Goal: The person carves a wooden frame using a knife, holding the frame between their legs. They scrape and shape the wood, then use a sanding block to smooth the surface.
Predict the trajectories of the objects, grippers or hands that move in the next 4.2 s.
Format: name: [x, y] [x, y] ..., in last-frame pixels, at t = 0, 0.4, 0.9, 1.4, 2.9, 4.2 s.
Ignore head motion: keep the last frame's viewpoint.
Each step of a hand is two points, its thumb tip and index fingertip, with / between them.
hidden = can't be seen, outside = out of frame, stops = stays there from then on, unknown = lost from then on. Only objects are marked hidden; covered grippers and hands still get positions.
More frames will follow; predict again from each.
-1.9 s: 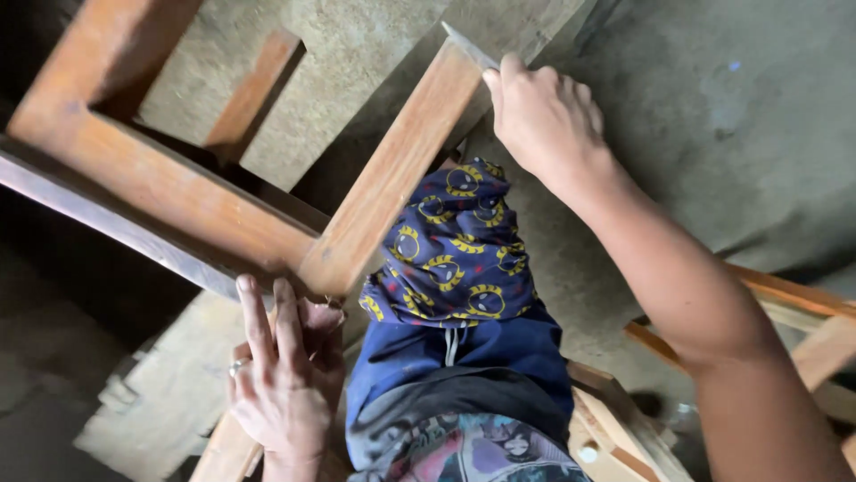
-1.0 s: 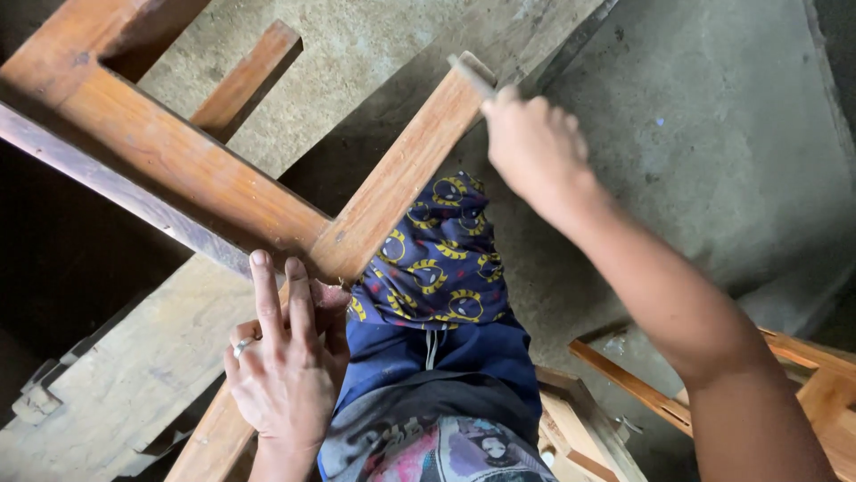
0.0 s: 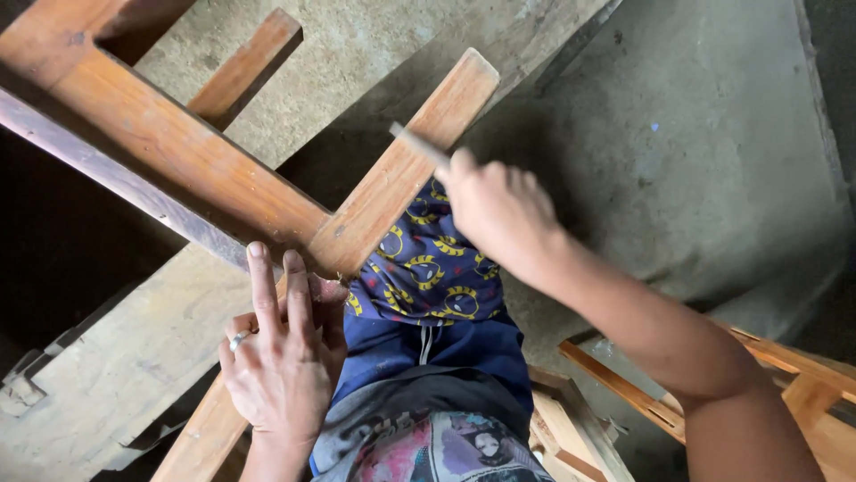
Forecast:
knife with pale wooden handle: [436, 158] [475, 129] [467, 154] [472, 147] [467, 132] [524, 81]
wooden chair frame with purplish seat: [270, 208] [266, 204] [274, 208] [275, 204] [278, 206] [285, 218]
right hand: [445, 166]/[469, 176] [480, 143]/[497, 161] [478, 157]/[499, 174] [483, 151]/[494, 149] [473, 151]/[445, 127] [533, 88]/[540, 107]

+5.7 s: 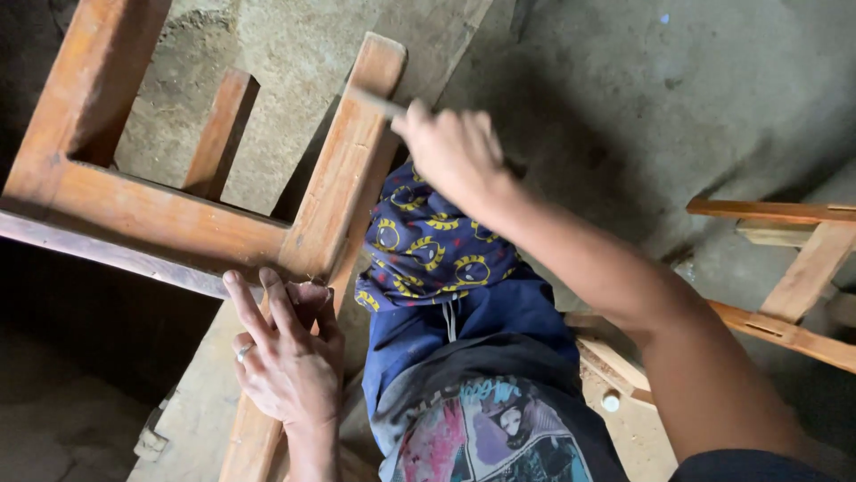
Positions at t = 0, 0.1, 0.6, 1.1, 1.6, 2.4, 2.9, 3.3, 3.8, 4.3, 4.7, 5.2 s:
knife with pale wooden handle: [391, 110] [371, 162] [398, 108] [379, 130] [399, 60] [406, 63] [414, 61] [407, 109] [404, 158] [396, 143] [422, 58] [416, 87]
left hand: [309, 303]/[264, 273] [313, 301]/[265, 272] [306, 297]/[264, 272] [313, 284]/[273, 264] [315, 293]/[269, 273] [324, 288]/[263, 271] [320, 287]/[261, 270] [319, 283]/[264, 267] [322, 280]/[267, 266] [321, 281]/[267, 268] [310, 288]/[264, 273] [317, 286]/[267, 272]
right hand: [394, 122]/[421, 133] [380, 162]/[411, 171] [406, 108]/[420, 112] [389, 141]/[401, 143] [406, 78]/[425, 88] [416, 96]/[445, 109] [419, 74]/[450, 92] [422, 116]/[448, 138] [412, 167]/[440, 170] [405, 157]/[428, 165] [432, 70]/[455, 80] [423, 103]/[449, 113]

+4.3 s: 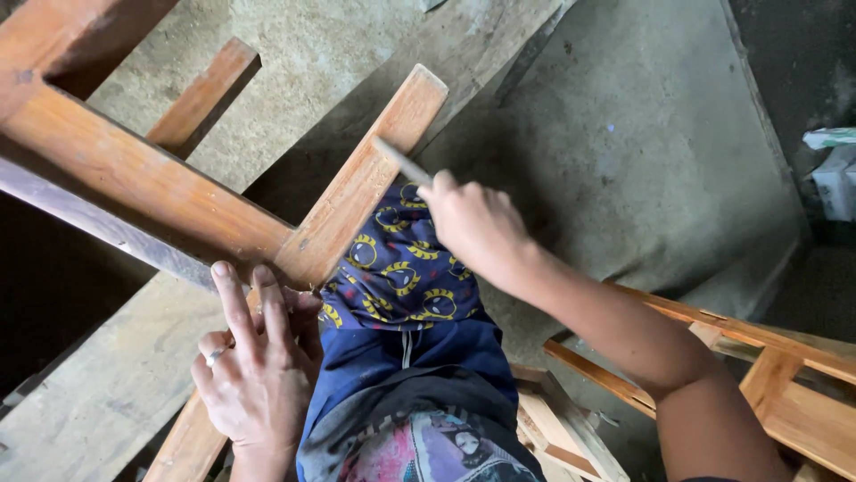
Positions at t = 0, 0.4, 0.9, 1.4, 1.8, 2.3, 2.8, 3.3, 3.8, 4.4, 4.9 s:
knife with pale wooden handle: [417, 175] [459, 106] [447, 130] [438, 113] [409, 195] [397, 191] [378, 230] [383, 237] [470, 240] [438, 231] [435, 223]
wooden chair frame with purplish seat: [233, 228] [229, 235] [225, 231] [226, 233] [224, 236] [231, 220] [227, 220] [234, 222] [218, 249] [249, 251] [240, 232]
folded reddish sandpaper: [301, 301] [297, 309] [296, 307] [297, 309] [295, 308] [300, 297] [297, 296] [299, 297] [289, 294] [195, 216] [146, 201]
left hand: [314, 296]/[260, 270] [302, 301]/[258, 276] [309, 301]/[258, 275] [306, 301]/[257, 277] [298, 300]/[256, 275] [306, 291]/[259, 265] [306, 291]/[259, 264] [300, 304]/[245, 266] [277, 293]/[251, 264] [230, 214]/[229, 187] [198, 357]/[131, 310]
right hand: [424, 191]/[441, 204] [466, 120]/[480, 134] [450, 146]/[469, 162] [436, 141]/[456, 154] [423, 200]/[449, 206] [406, 201]/[431, 210] [390, 232]/[420, 236] [391, 255]/[414, 261] [473, 257]/[454, 259] [445, 248]/[444, 268] [440, 240]/[436, 258]

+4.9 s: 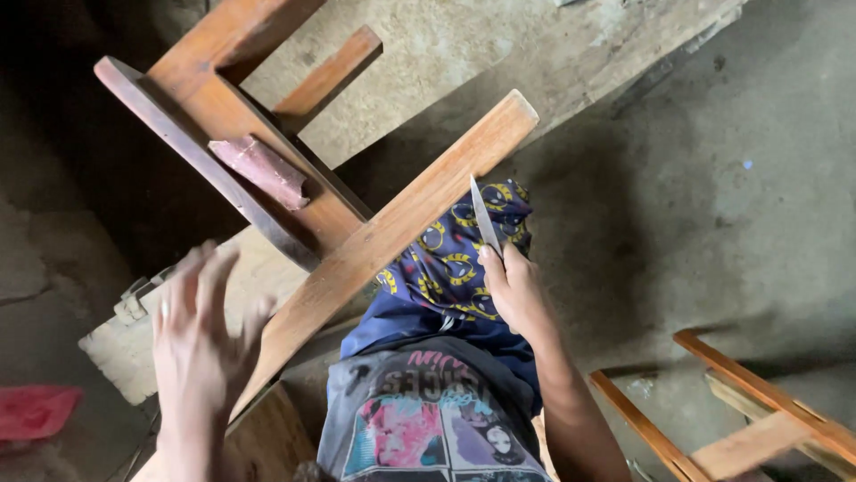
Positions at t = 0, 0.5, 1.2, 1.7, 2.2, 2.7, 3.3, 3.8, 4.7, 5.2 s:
knife with pale wooden handle: [488, 234] [528, 143] [427, 225] [475, 190] [492, 177] [407, 243] [430, 243] [444, 223] [404, 276] [441, 239]
wooden chair frame with purplish seat: [321, 210] [326, 212] [333, 210] stops
left hand: [270, 298]/[236, 251] [289, 371]/[248, 346] [289, 372]/[251, 352] stops
right hand: [487, 252]/[482, 265] [535, 155]/[536, 189] [429, 242]/[450, 262] [473, 201]/[490, 225] [483, 195]/[501, 219] [418, 265]/[442, 286] [434, 265]/[457, 281] [449, 234]/[464, 257] [418, 286]/[448, 298] [442, 263]/[464, 280]

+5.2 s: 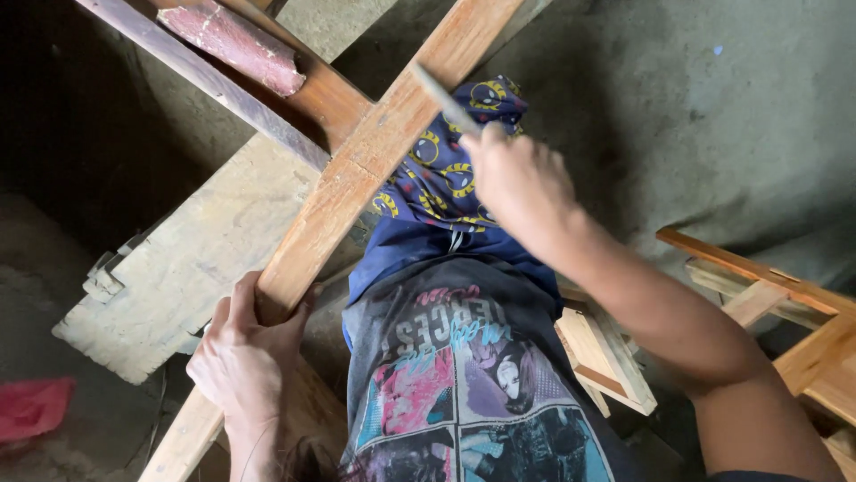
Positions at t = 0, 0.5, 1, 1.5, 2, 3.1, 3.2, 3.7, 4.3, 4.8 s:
knife with pale wooden handle: [459, 116] [493, 81] [445, 117] [383, 215] [358, 240] outside outside outside outside [578, 59]
wooden chair frame with purplish seat: [329, 102] [333, 96] [331, 93] [334, 92] [334, 95] [299, 94] [308, 90] [292, 92] [306, 137] outside
folded reddish sandpaper: [234, 47] [234, 47] [234, 47] [234, 47] [234, 47] [234, 47] [209, 54] [226, 224] [126, 350] [122, 420]
left hand: [313, 295]/[264, 282] [311, 289]/[263, 283] [314, 296]/[258, 277] [313, 293]/[259, 277] [315, 294]/[260, 282] [297, 156]/[250, 115] [311, 101]/[246, 39] [240, 239]/[176, 200] [160, 391]/[131, 366] [147, 441]/[136, 429]
right hand: [463, 143]/[487, 162] [492, 96]/[507, 134] [448, 161]/[462, 175] [403, 248]/[422, 251] [383, 244]/[404, 251] outside outside outside outside/[540, 8] outside

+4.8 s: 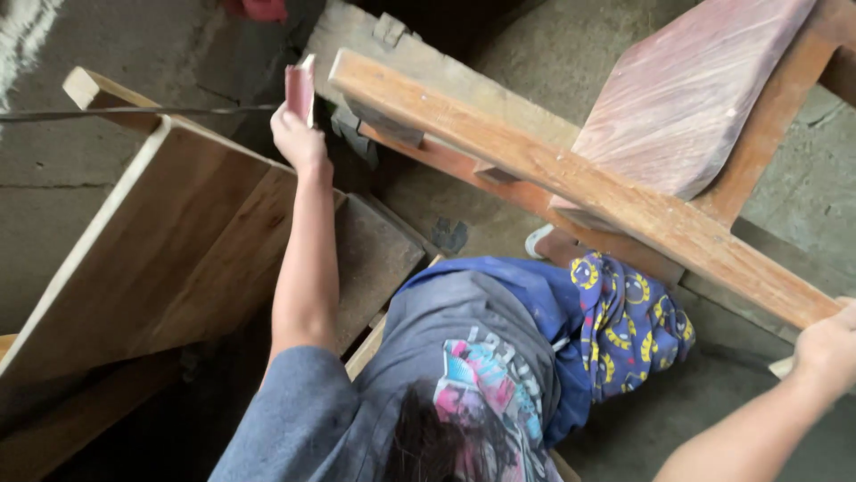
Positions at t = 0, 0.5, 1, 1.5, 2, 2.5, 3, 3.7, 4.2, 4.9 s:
knife with pale wooden handle: [784, 367] outside outside outside outside outside outside [834, 50] [828, 67] [825, 63]
wooden chair frame with purplish seat: [738, 181] [704, 193] [754, 185] [711, 182] [752, 171] [750, 168] [731, 180] stops
folded reddish sandpaper: [300, 91] [416, 49] [656, 155] [668, 169] [680, 182] [690, 193] [678, 206] [685, 201] [692, 199] [695, 202]
left hand: [282, 119]/[286, 105] [438, 56]/[460, 43] [646, 155]/[674, 148] [817, 1]/outside [768, 274]/[781, 270] [670, 241]/[669, 171] [641, 201]/[655, 183] [648, 188]/[658, 177] [663, 187]/[668, 177] [673, 190]/[668, 180]
right hand: outside/[824, 305] outside/[841, 299] outside/[833, 307] outside/[835, 318] outside outside outside [809, 37]/[849, 67] [797, 44]/[845, 82] [799, 37]/[837, 80]

